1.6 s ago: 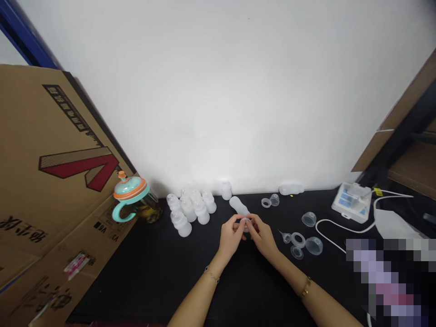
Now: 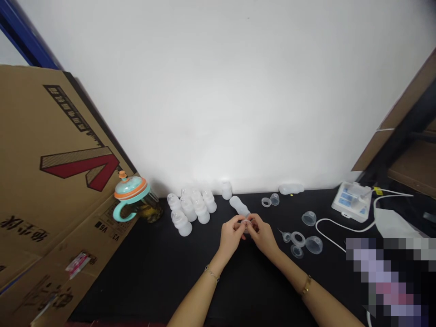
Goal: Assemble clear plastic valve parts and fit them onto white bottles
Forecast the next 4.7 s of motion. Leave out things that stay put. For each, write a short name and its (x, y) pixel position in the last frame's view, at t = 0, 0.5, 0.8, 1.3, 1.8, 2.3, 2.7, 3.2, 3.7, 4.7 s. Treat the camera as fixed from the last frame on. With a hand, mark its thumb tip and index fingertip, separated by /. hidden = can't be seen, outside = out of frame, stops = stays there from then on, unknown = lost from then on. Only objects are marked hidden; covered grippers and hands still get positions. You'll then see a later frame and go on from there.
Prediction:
right hand: (247, 222)/(246, 223) (247, 221)/(244, 220) (247, 221)/(243, 217) (247, 221)/(242, 218) (246, 221)/(243, 220) (248, 220)/(243, 214) (248, 220)/(244, 218) stops

